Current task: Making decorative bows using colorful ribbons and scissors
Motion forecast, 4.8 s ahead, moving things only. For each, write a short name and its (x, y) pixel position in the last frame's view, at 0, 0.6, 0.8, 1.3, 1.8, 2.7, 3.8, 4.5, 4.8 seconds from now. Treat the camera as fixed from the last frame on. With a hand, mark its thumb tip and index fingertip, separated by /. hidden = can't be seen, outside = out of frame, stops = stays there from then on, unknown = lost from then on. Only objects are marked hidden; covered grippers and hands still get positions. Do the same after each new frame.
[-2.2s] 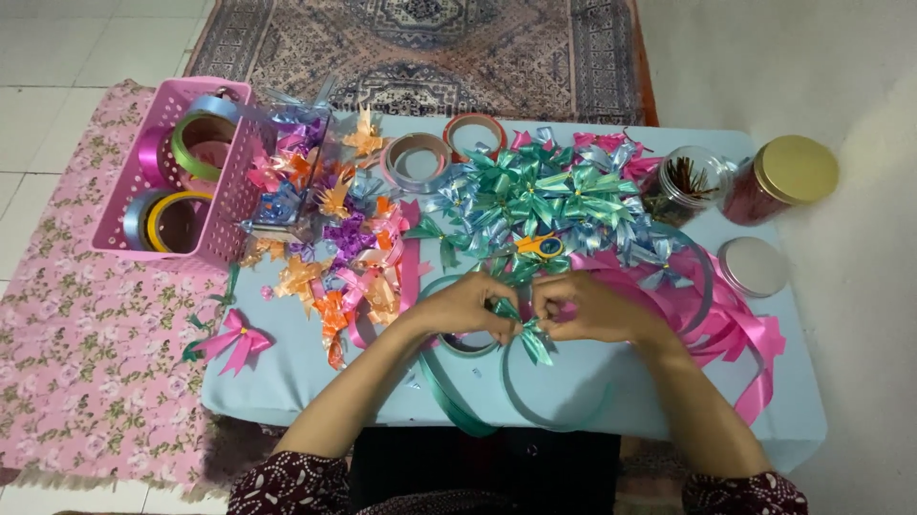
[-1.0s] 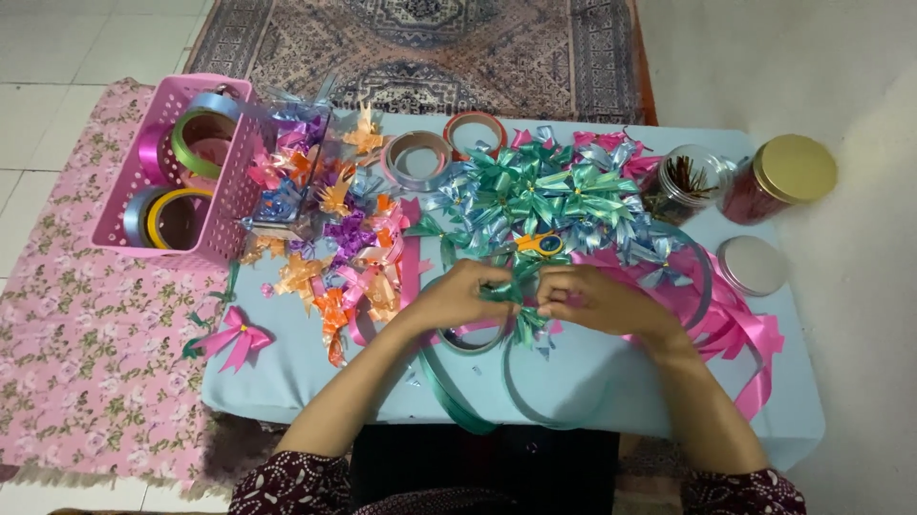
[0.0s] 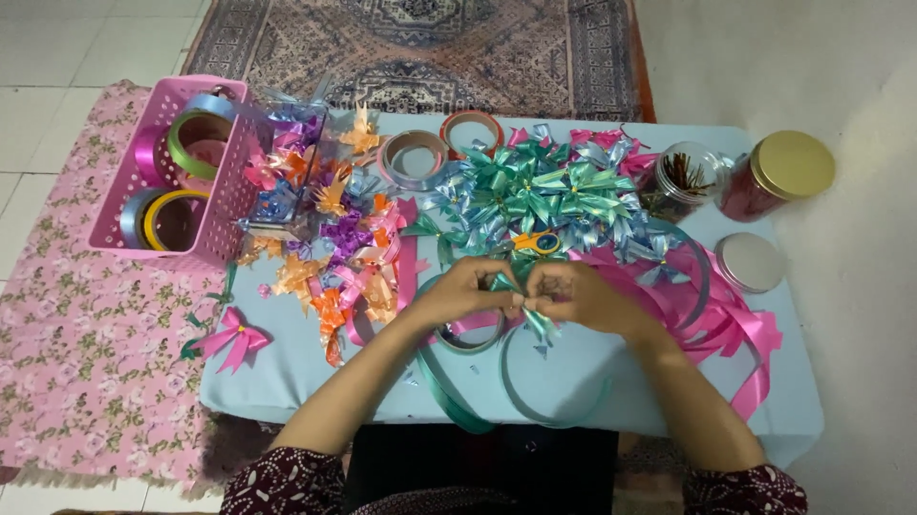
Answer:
teal green ribbon bow: (520, 300) (515, 272) (514, 269) (512, 272) (509, 277) (508, 274) (509, 274) (511, 259) (513, 268)
left hand: (516, 303)/(516, 300) (511, 274)/(512, 264) (510, 273)/(512, 263) (513, 274)/(512, 264) (513, 289)/(513, 271) (514, 283)/(515, 271) (502, 281)/(506, 265) (516, 271)/(516, 258) (514, 281)/(511, 262)
right hand: (535, 311)/(531, 307) (528, 277)/(526, 274) (519, 278)/(517, 273) (515, 282)/(513, 281) (516, 275)/(518, 277) (520, 270)/(520, 269) (522, 270)/(519, 267) (526, 263)/(529, 258) (530, 272)/(529, 269)

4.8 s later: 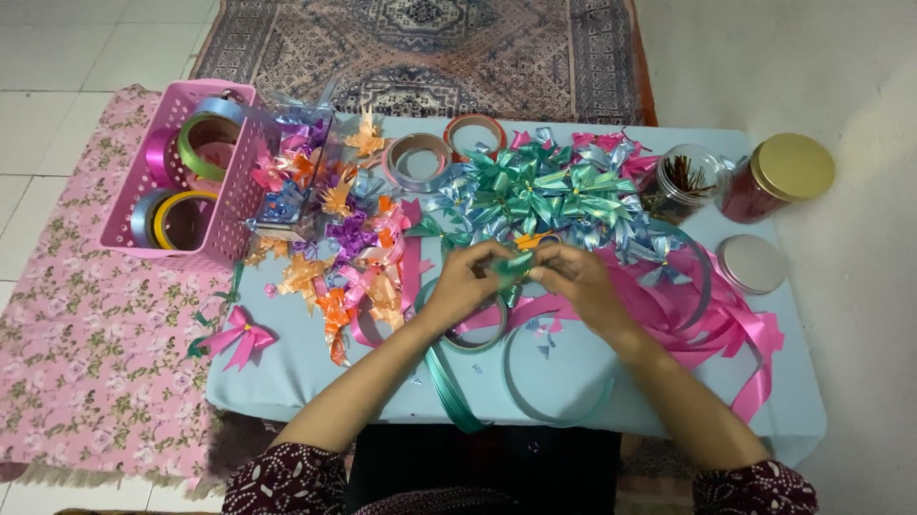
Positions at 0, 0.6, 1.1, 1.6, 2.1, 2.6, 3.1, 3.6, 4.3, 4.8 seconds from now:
left hand: (515, 281)/(513, 262) (522, 275)/(516, 265) (519, 268)/(514, 264) (517, 269)/(510, 264) (505, 262)/(502, 259) (523, 273)/(514, 260) (509, 274)/(504, 273) (515, 270)/(510, 260) (514, 276)/(511, 275) (526, 287)/(518, 283)
right hand: (531, 272)/(530, 270) (530, 265)/(532, 262) (528, 263)/(530, 262) (525, 266)/(527, 265) (526, 272)/(530, 265) (530, 278)/(529, 271) (540, 275)/(546, 274) (531, 282)/(529, 276) (538, 286)/(541, 289) (520, 275)/(529, 273)

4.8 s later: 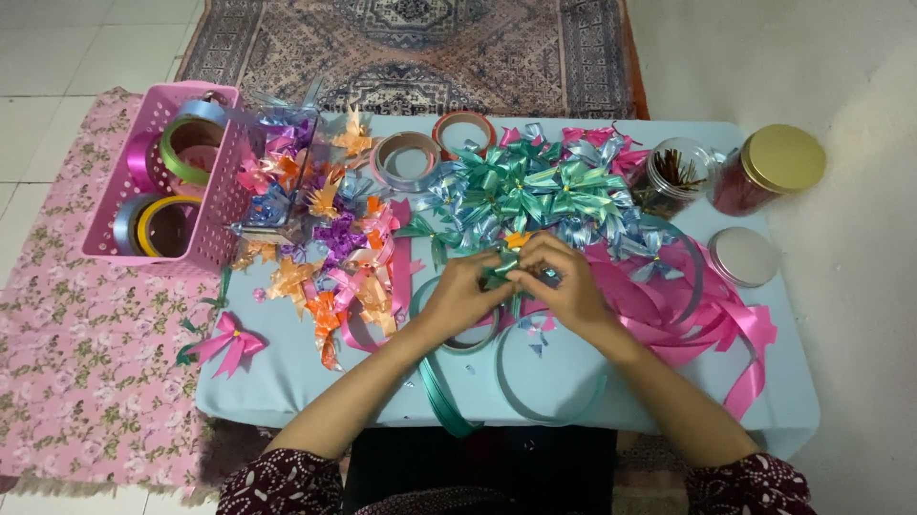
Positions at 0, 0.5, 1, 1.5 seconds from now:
left hand: (516, 285)/(509, 281) (514, 275)/(499, 278) (513, 282)/(510, 257) (501, 265)/(498, 265)
right hand: (511, 273)/(519, 271) (525, 268)/(521, 245) (522, 280)/(525, 269) (518, 278)/(523, 277)

